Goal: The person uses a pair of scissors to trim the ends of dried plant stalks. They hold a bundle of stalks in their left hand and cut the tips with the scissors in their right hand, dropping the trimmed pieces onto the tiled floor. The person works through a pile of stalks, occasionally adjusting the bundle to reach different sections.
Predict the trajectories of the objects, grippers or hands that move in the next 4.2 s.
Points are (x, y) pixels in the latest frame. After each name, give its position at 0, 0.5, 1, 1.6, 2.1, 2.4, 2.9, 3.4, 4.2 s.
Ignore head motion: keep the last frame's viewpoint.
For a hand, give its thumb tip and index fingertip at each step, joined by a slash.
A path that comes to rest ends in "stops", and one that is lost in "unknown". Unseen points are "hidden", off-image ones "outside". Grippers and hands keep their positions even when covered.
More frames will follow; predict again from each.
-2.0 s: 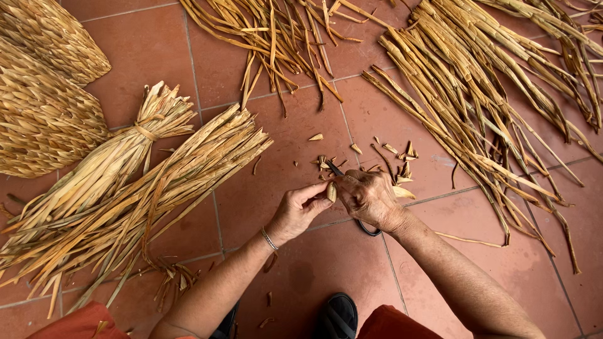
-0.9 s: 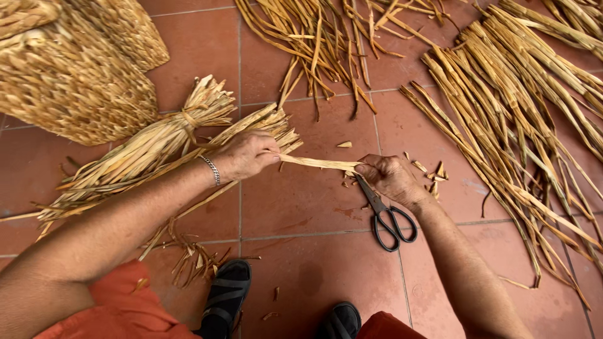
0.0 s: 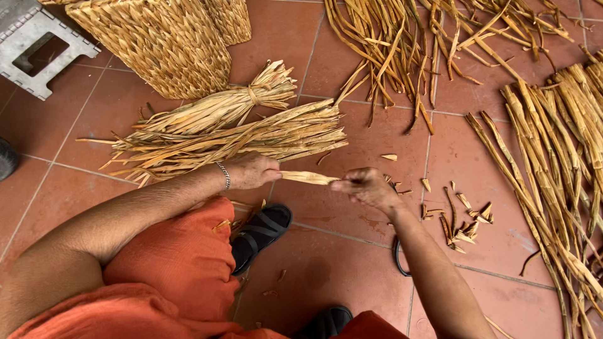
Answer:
bundle of trimmed dried stalks: (236, 141) (236, 141) (218, 140) (223, 138) (230, 139) (231, 134) (257, 133) (267, 135) (282, 121)
flat pale dried stalk: (297, 176) (311, 165) hidden hidden hidden hidden hidden hidden hidden
left hand: (280, 177)/(268, 182) (309, 176)/(313, 170) (301, 119)/(300, 112) (308, 162)/(309, 109) (308, 159)/(315, 125) (308, 168)/(321, 129) (307, 161)/(321, 124) (303, 154)/(314, 122) (301, 122)/(310, 111)
right hand: (336, 187)/(343, 191) (334, 166)/(335, 172) (343, 182)/(346, 183) (317, 177)/(318, 183) (334, 166)/(334, 169) (364, 148)/(371, 144) (380, 142)/(381, 144) (499, 181)/(510, 167) (512, 173)/(530, 170)

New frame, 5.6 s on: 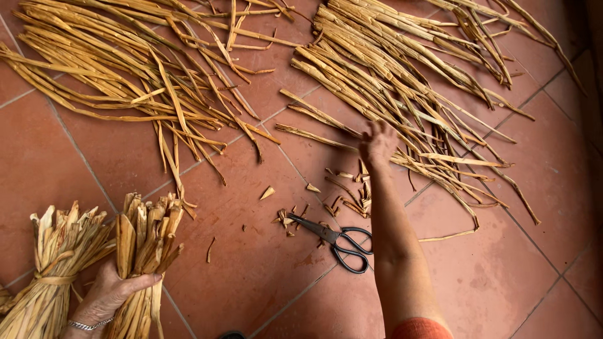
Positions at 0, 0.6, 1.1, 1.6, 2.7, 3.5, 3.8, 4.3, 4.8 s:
bundle of trimmed dried stalks: (139, 297) (141, 306) (147, 326) (149, 319) outside (144, 338) outside outside outside
thin dried stalk strip: (363, 135) (366, 121) (334, 149) (338, 147) (271, 264) (251, 278) (244, 247) (238, 229) (221, 245)
wide pale dried stalk: hidden (401, 117) (369, 174) stops
left hand: (155, 278)/(152, 255) (158, 281)/(153, 263) (171, 283)/(172, 255) (175, 279)/(177, 253) (204, 281)/(210, 262) (241, 252)/(205, 215) (248, 268)/(227, 225) (238, 252)/(237, 241) (222, 239)/(227, 231)
right hand: (363, 134)/(366, 126) (404, 135)/(403, 124) (362, 188)/(364, 178) (351, 163)/(353, 148) (251, 240)/(243, 238) (244, 286)/(220, 279) (231, 264)/(228, 261) (234, 253)/(233, 251) (333, 247)/(333, 226)

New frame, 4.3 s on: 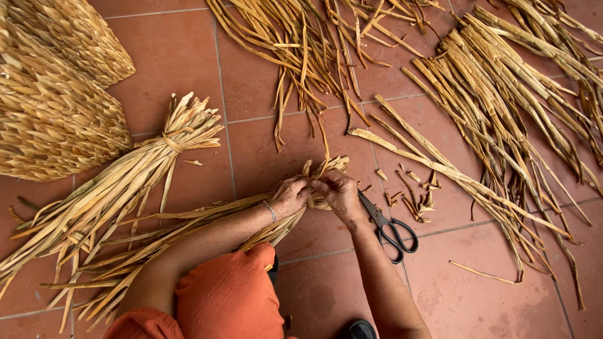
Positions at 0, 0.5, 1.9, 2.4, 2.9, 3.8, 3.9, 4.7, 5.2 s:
black-handled scissors: (381, 220) (378, 223) (388, 208) (353, 174) (373, 192) (377, 197) stops
bundle of trimmed dried stalks: (217, 221) (217, 224) (215, 221) (209, 220) (206, 226) (215, 236) (213, 238) (202, 237) (209, 236)
thin dried stalk strip: (320, 169) (295, 181) (296, 185) (294, 185) (293, 189) (303, 187) (302, 191) (296, 195) (290, 189)
left hand: (308, 190)/(310, 183) (299, 177)/(304, 174) (296, 171)/(289, 183) (294, 172)/(290, 179) (287, 175)/(285, 167) (299, 188)/(307, 185) (300, 197)/(305, 195) (288, 195)/(288, 190) (273, 172)/(261, 179)
right hand: (314, 183)/(314, 181) (378, 235)/(386, 217) (380, 217)/(391, 198) (345, 185)/(362, 169) (370, 206)/(382, 193) (302, 197)/(301, 192) (305, 199)/(305, 198) (302, 189)/(301, 192) (299, 192)/(303, 199)

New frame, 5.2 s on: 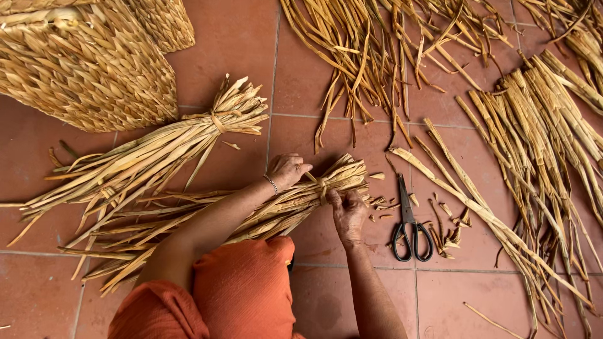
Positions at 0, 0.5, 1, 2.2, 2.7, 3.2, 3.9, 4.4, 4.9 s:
bundle of trimmed dried stalks: (240, 215) (240, 214) (236, 216) (127, 149) (131, 138) (170, 117) (189, 100) (233, 96) (233, 96)
thin dried stalk strip: (322, 187) (317, 190) (314, 192) (211, 107) hidden hidden (216, 117) (229, 106) (229, 106)
wide pale dried stalk: (476, 207) (476, 207) (476, 207) (476, 207) (476, 207) (476, 207) (476, 207) (461, 210) (417, 195)
left hand: (309, 167)/(295, 171) (285, 154)/(277, 158) (302, 176)/(294, 136) (194, 125)/(189, 85) (230, 142)/(217, 90) (223, 117)/(224, 97) (208, 112)/(199, 82) (309, 136)/(314, 120) (402, 130)/(397, 132)
right hand: (333, 193)/(334, 200) (338, 202)/(338, 208) (346, 202)/(347, 209) (343, 198)/(346, 198) (348, 171)/(350, 170) (454, 141)/(460, 138) (425, 176)/(450, 152) (418, 177)/(423, 164) (416, 167)/(412, 175)

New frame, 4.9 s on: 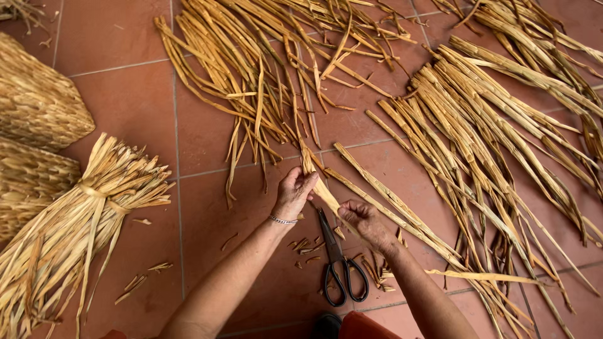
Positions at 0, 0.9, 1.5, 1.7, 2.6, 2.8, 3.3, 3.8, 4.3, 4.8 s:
black-handled scissors: (334, 254) (334, 254) (334, 254) (334, 254) (332, 240) (334, 251) (340, 252) (329, 241) (328, 243) (334, 248)
wide pale dried stalk: (363, 231) (354, 270) (339, 279) (322, 273) (289, 286) (296, 297) (309, 283) (319, 284) (320, 285) (317, 290)
left hand: (314, 175)/(316, 175) (316, 199)/(327, 196) (329, 216)/(330, 212) (329, 216)/(325, 212) (262, 203)/(266, 208) (267, 213)/(269, 216) (289, 210)/(293, 207) (300, 204)/(303, 202) (302, 200)/(307, 197) (312, 208)/(316, 210)
right hand: (340, 211)/(340, 219) (331, 223)/(341, 223) (339, 214)/(337, 199) (340, 211)/(341, 204) (322, 268)/(328, 259) (328, 273)/(337, 264) (340, 278)/(352, 255) (322, 272)/(340, 234) (325, 270)/(343, 237) (329, 266)/(338, 244)

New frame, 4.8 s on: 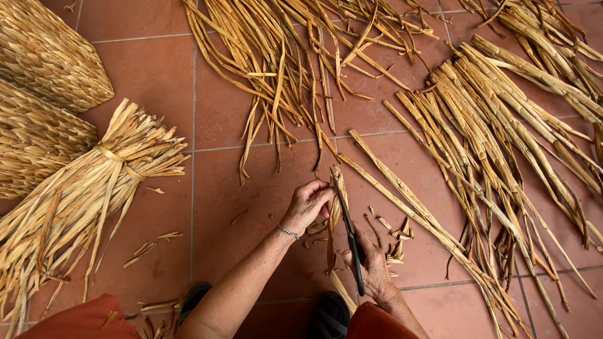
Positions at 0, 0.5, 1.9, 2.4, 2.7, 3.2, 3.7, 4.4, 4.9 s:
black-handled scissors: (350, 231) (349, 228) (383, 238) (400, 197) (396, 188) (357, 220) (344, 228) (348, 229) (348, 231)
wide pale dried stalk: (332, 268) (326, 269) (298, 184) (339, 247) (344, 259) (344, 260) (339, 264) (332, 269) (332, 270)
long narrow dried stalk: (413, 217) (413, 217) (413, 217) (413, 217) (438, 221) (353, 236) (333, 250) (335, 255) (334, 255)
left hand: (331, 190)/(334, 193) (323, 188)/(326, 192) (221, 127)/(219, 125) (281, 169)/(281, 169) (305, 187)/(303, 184) (323, 180)/(324, 176) (328, 187)/(328, 181) (332, 194)/(333, 193) (331, 195)/(332, 194)
right hand: (343, 248)/(353, 228) (349, 247)/(348, 253) (374, 256)/(373, 241) (399, 211)/(406, 198) (395, 196)/(403, 188) (353, 232)/(359, 223) (336, 250)/(339, 232) (338, 242)/(357, 221) (339, 245)/(356, 226)

